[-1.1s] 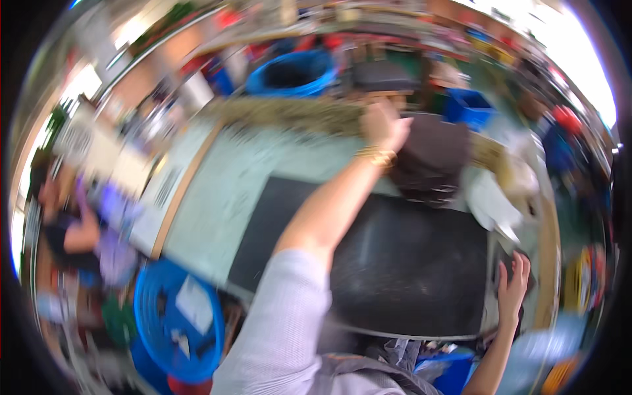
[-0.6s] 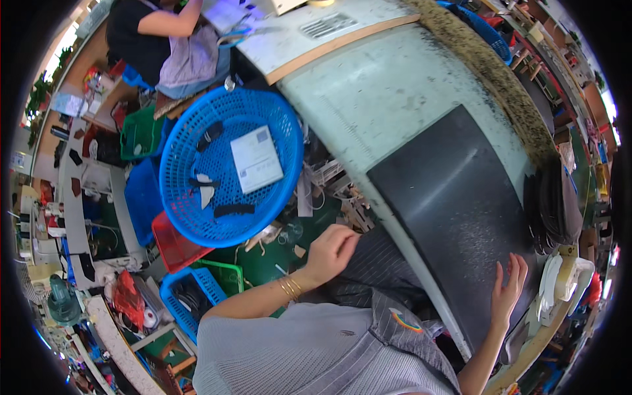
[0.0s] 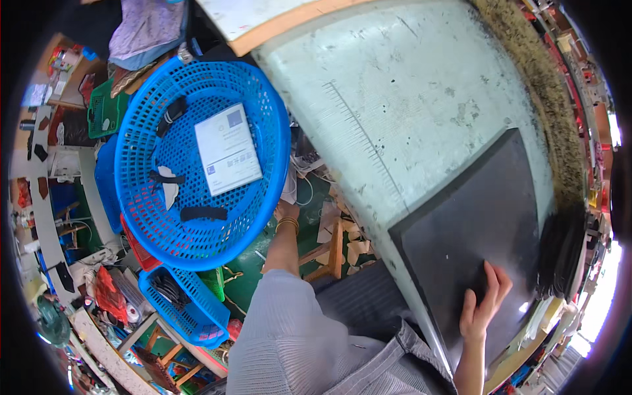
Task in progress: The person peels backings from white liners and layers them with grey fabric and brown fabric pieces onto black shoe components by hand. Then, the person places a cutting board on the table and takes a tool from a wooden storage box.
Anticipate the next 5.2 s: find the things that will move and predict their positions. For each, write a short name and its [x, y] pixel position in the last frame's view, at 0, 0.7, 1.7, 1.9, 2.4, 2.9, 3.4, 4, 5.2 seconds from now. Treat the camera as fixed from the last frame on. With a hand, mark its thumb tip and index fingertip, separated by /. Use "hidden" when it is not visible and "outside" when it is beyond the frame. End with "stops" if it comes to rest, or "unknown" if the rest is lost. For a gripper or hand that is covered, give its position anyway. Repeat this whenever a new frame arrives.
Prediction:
white plastic cutting board: [289, 186] [281, 225] [265, 322] [376, 320] [510, 341] [508, 275] [531, 303] [479, 320] [535, 306]
left hand: [293, 201]/[275, 197] [272, 240]/[266, 235] [130, 385]/[125, 350] outside/[208, 364] [515, 302]/[477, 304] [535, 190]/[534, 169] [564, 207]/[560, 199] [410, 320]/[449, 264] [497, 320]/[518, 303]
right hand: [466, 290]/[486, 266] [458, 290]/[488, 261] [436, 354]/[455, 346] [409, 376]/[446, 376] [503, 367]/[522, 358] [546, 304]/[535, 296] [530, 343]/[540, 333] [425, 362]/[466, 343] [513, 343]/[512, 341]

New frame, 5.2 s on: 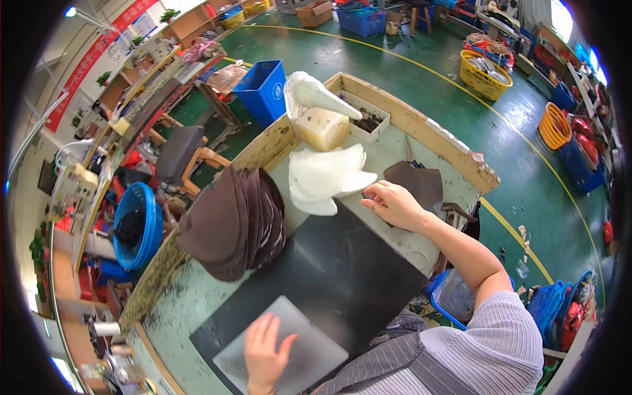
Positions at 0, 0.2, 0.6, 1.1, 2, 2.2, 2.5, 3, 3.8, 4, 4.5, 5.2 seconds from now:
thin dark metal tool: hidden hidden hidden hidden [381, 110] [380, 112] [360, 110] [359, 128] [357, 165] [361, 172] [379, 189] [375, 207]
short tan wooden tool: hidden hidden hidden hidden [376, 104] [373, 105] [353, 107] [363, 127] [375, 130] [364, 123] hidden hidden
left hand: [293, 339]/[274, 322] [314, 306]/[305, 285] [342, 278]/[336, 263] [344, 243]/[336, 231] [367, 220]/[360, 204] [368, 219]/[359, 203] [370, 219]/[361, 202] [370, 213]/[361, 195] [373, 164]/[372, 168] [369, 179]/[363, 176] [379, 190]/[379, 188] [369, 204]/[373, 203]
right hand: [366, 205]/[369, 195] [377, 190]/[381, 187] [391, 143]/[393, 141] [362, 136]/[358, 126] [384, 116]/[384, 108] [380, 116]/[380, 108] [367, 120]/[365, 112] [371, 134]/[371, 131] [375, 136]/[377, 136] [371, 130]/[373, 125] [376, 129]/[374, 126] [391, 210]/[391, 209]

